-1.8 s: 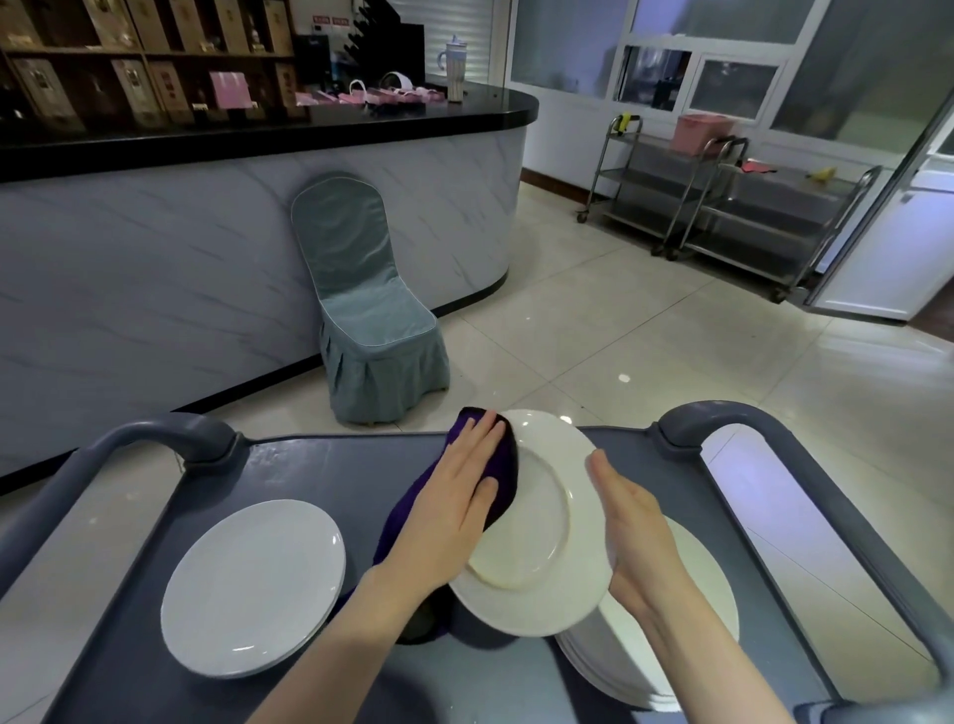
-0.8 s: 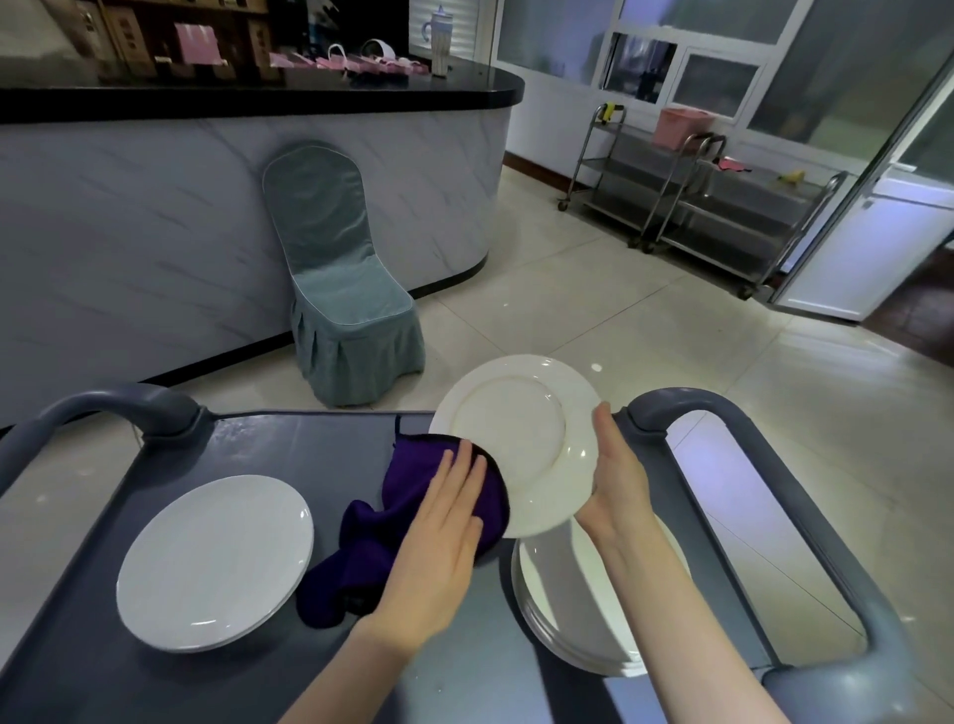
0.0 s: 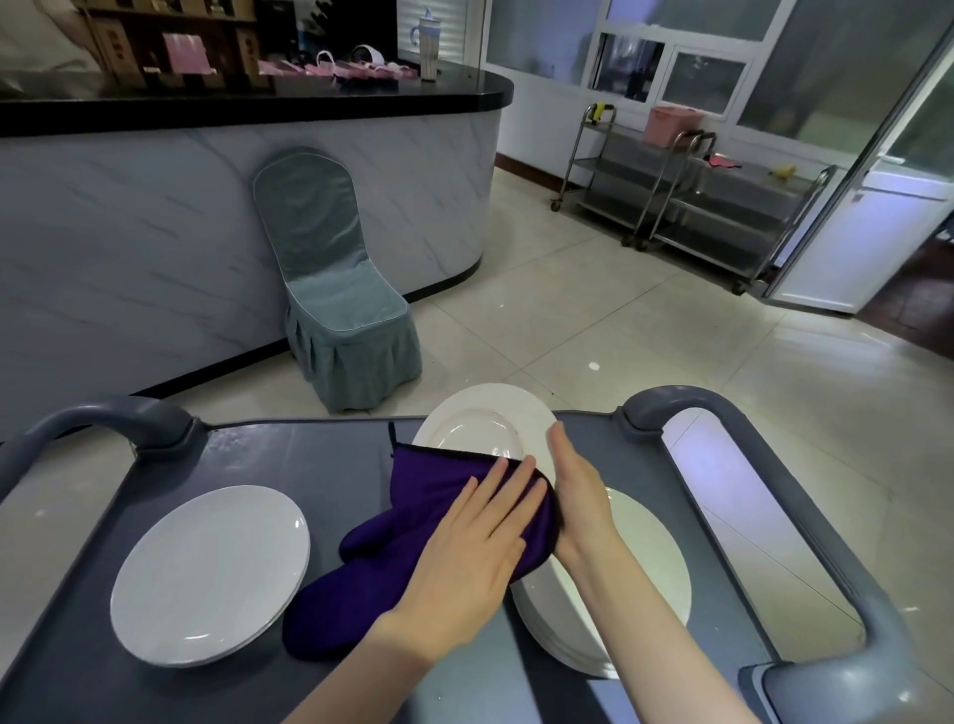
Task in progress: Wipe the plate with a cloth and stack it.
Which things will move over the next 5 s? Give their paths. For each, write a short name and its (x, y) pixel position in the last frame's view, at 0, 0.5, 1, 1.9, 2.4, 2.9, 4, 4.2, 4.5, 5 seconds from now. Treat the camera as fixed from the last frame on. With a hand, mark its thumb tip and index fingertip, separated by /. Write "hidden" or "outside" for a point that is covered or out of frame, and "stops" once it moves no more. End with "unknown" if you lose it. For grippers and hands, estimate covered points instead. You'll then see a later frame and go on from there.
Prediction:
purple and gray cloth: (402, 540) (395, 559) (386, 563) (382, 537) (387, 568) stops
white plate: (486, 460) (482, 465) (481, 465) (497, 498) (412, 471) (283, 529) (208, 568) stops
left hand: (515, 536)/(537, 477) (494, 526)/(491, 458) (480, 502)/(459, 448) (478, 475)/(470, 416) (346, 462)/(362, 444) (216, 549)/(197, 505) (124, 610)/(127, 560) (126, 606)/(126, 562) (140, 591)/(132, 549) (457, 547)/(461, 519)
right hand: (547, 424)/(515, 440) (514, 427)/(514, 473) (506, 426)/(507, 466) (532, 439)/(512, 427) (431, 481)/(417, 443) (326, 539)/(312, 504) (292, 563)/(285, 529) (299, 561)/(293, 524) (300, 538)/(304, 503) (536, 556)/(541, 523)

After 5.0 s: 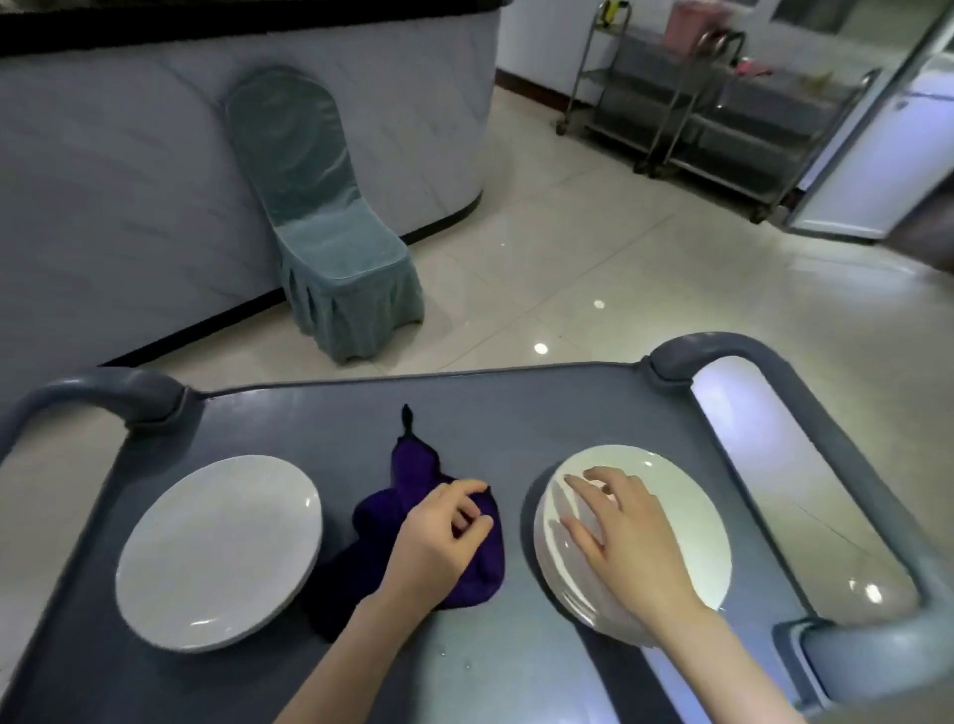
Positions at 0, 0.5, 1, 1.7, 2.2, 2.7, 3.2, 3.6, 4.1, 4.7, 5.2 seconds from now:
purple and gray cloth: (395, 525) (395, 525) (395, 525) (395, 525) (382, 551) (365, 511) (437, 496) (424, 495) (435, 489) (408, 503) (419, 517)
white plate: (641, 537) (613, 540) (612, 540) (498, 514) (491, 521) (492, 517) (493, 491) (466, 502) (491, 481) (452, 500) (466, 485)
left hand: (485, 521)/(488, 491) (593, 553)/(588, 476) (590, 553)/(594, 493) (409, 509)/(424, 483) (382, 555)/(354, 532) (365, 462)/(340, 485) (426, 532)/(431, 519) (487, 528)/(467, 461) (451, 550)/(469, 550) (465, 470)/(462, 407) (505, 511)/(515, 448)
right hand: (571, 527)/(574, 492) (666, 559)/(697, 501) (667, 553)/(702, 487) (567, 509)/(559, 467) (546, 512)/(531, 497) (548, 503)/(533, 484) (546, 498)/(532, 479) (522, 499)/(507, 474) (544, 485)/(530, 460) (508, 497)/(490, 461) (518, 498)/(500, 464)

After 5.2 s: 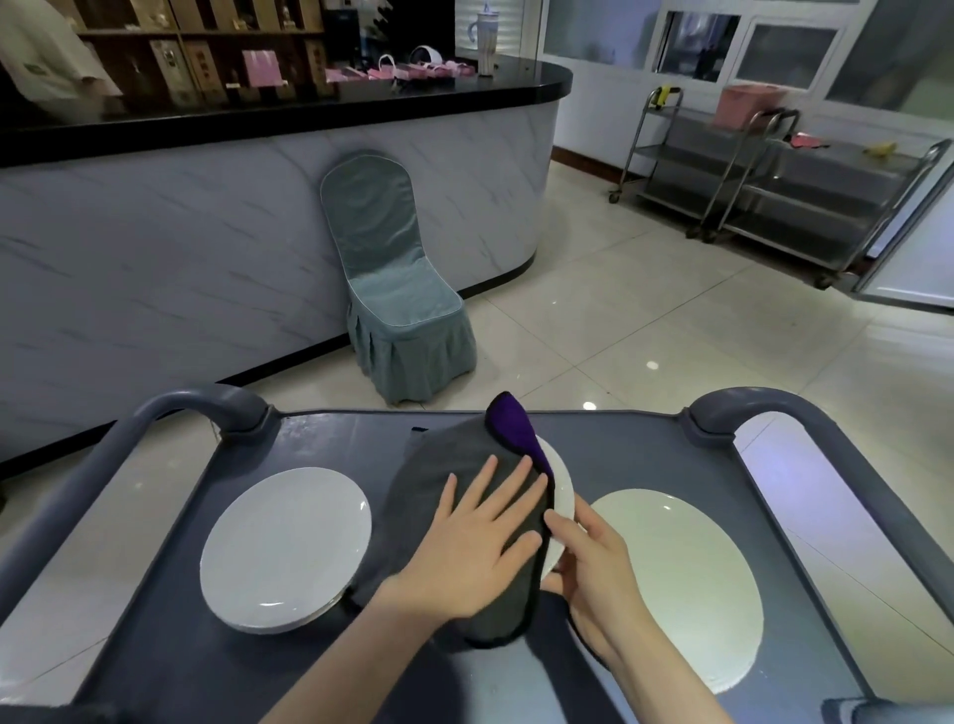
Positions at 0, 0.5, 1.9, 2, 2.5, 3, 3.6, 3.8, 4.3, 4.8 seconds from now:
purple and gray cloth: (455, 525) (446, 535) (478, 546) (475, 550) (460, 545) (459, 538) (450, 529) (459, 536) stops
white plate: (499, 511) (528, 491) (508, 574) (518, 578) (531, 540) (522, 496) (518, 507) (509, 472) (525, 553) (517, 568)
left hand: (532, 528)/(544, 472) (508, 560)/(522, 500) (532, 490)/(516, 483) (517, 484)/(509, 484) (478, 462)/(477, 468) (442, 466)/(456, 461) (443, 447)/(454, 449) (430, 465)/(440, 457) (492, 466)/(496, 477) (503, 473)/(498, 484)
right hand: (544, 518)/(530, 485) (576, 501)/(568, 469) (548, 509)/(524, 479) (559, 511)/(533, 483) (581, 492)/(557, 463) (596, 483)/(587, 448) (583, 469)/(563, 436) (578, 487)/(575, 452) (533, 466)/(526, 474) (525, 471)/(518, 484)

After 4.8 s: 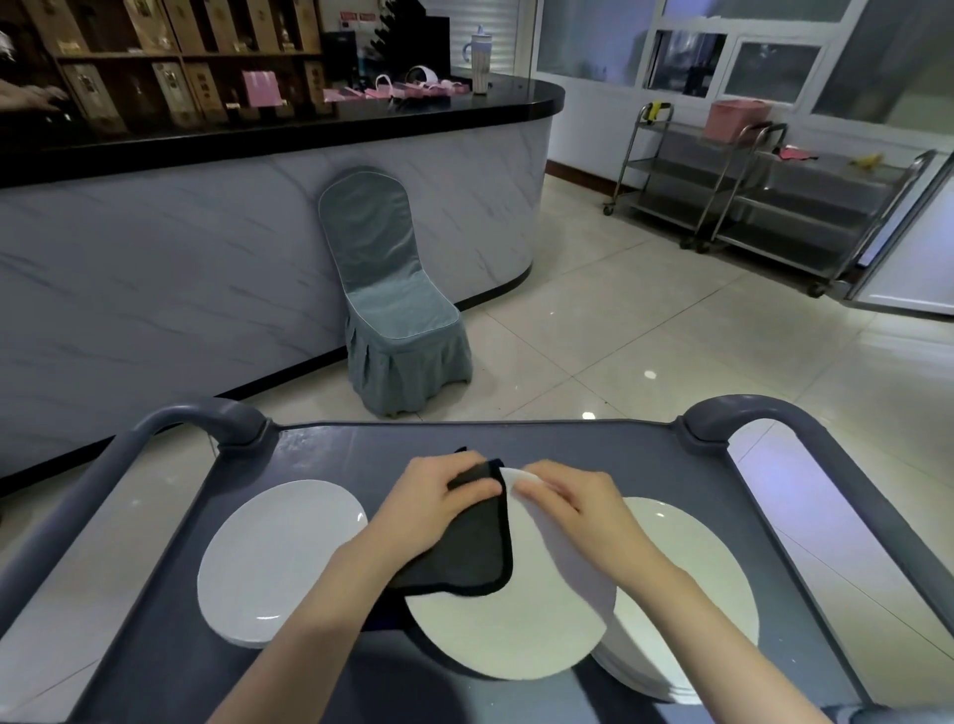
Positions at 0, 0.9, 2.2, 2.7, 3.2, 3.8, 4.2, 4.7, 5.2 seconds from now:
purple and gray cloth: (459, 543) (445, 536) (445, 565) (455, 530) (446, 537) (455, 547) (406, 532) (410, 513) (465, 507)
white plate: (511, 575) (504, 494) (513, 533) (510, 490) (503, 553) (486, 476) (466, 483) (494, 470) (524, 442)
left hand: (497, 481)/(492, 492) (417, 454)/(435, 455) (434, 487)/(448, 486) (435, 457)/(451, 453) (477, 469)/(480, 476) (409, 487)/(419, 485) (381, 453)/(397, 467) (400, 421)/(431, 432) (518, 464)/(514, 398)
right hand: (518, 479)/(511, 492) (578, 457)/(566, 477) (563, 460)/(544, 453) (587, 434)/(569, 435) (501, 468)/(504, 476) (574, 477)/(553, 487) (516, 567)/(504, 502) (499, 529)/(490, 495) (538, 460)/(513, 446)

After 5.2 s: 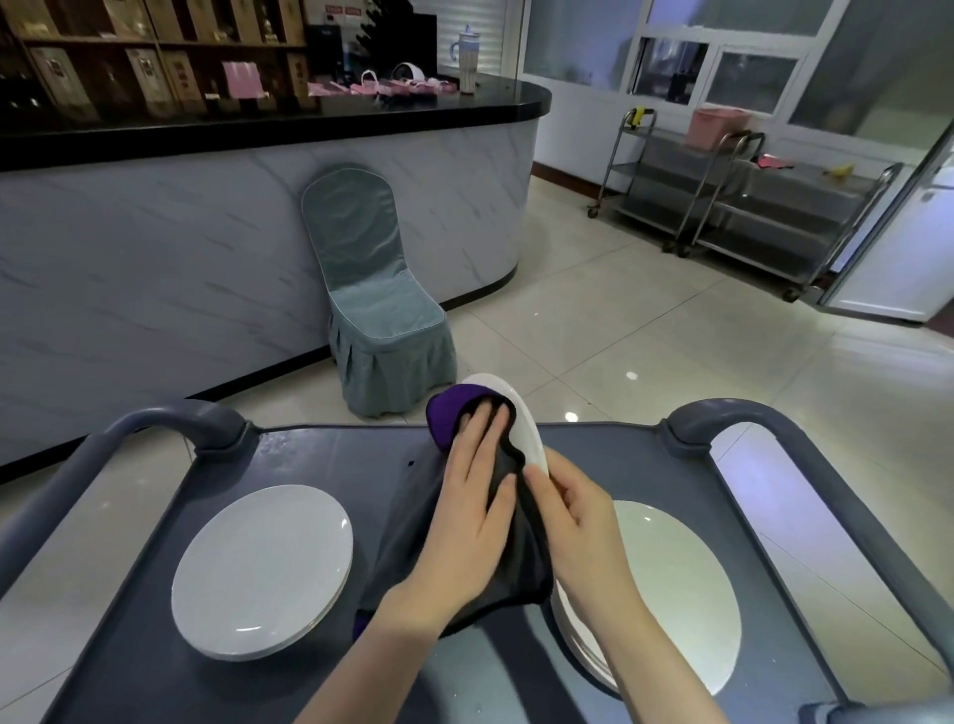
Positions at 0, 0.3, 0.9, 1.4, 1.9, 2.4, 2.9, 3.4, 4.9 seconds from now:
purple and gray cloth: (455, 515) (443, 513) (428, 518) (423, 510) (442, 508) (417, 547) (423, 537) (422, 539) (415, 543)
white plate: (514, 448) (503, 501) (502, 492) (500, 488) (506, 495) (512, 452) (510, 454) (512, 456) (523, 493)
left hand: (508, 470)/(505, 404) (475, 433)/(471, 379) (504, 457)/(477, 404) (475, 438)/(445, 396) (462, 445)/(459, 394) (512, 545)/(510, 476) (519, 548)/(529, 483) (527, 546)/(539, 482) (487, 494)/(484, 445)
right hand: (528, 466)/(503, 453) (514, 484)/(492, 488) (517, 467)/(497, 476) (542, 462)/(519, 458) (568, 465)/(541, 448) (578, 440)/(555, 429) (561, 449)/(540, 443) (561, 456)/(538, 451) (567, 469)/(544, 460)

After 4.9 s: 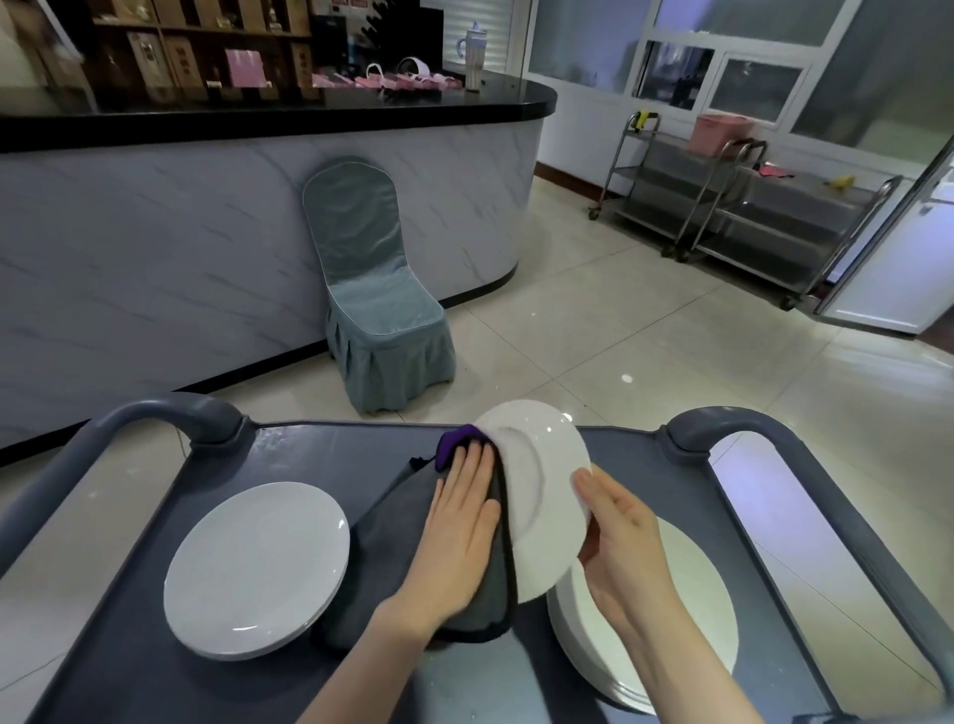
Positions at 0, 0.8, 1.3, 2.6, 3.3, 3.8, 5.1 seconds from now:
white plate: (529, 500) (530, 498) (437, 480) (247, 563) (260, 560) stops
white plate: (650, 606) (650, 606) (650, 606) (650, 606) (650, 606) (650, 606) (578, 580)
left hand: (488, 498)/(487, 448) (527, 539)/(524, 480) (408, 454)/(409, 439) (164, 586)/(172, 544) (171, 580)/(168, 545) (480, 569)/(492, 560) (506, 573)/(504, 540)
right hand: (572, 476)/(549, 466) (569, 481)/(546, 467) (468, 521)/(446, 491) (329, 561)/(326, 521) (338, 546)/(344, 512) (602, 559)/(607, 526) (645, 573)/(658, 538)

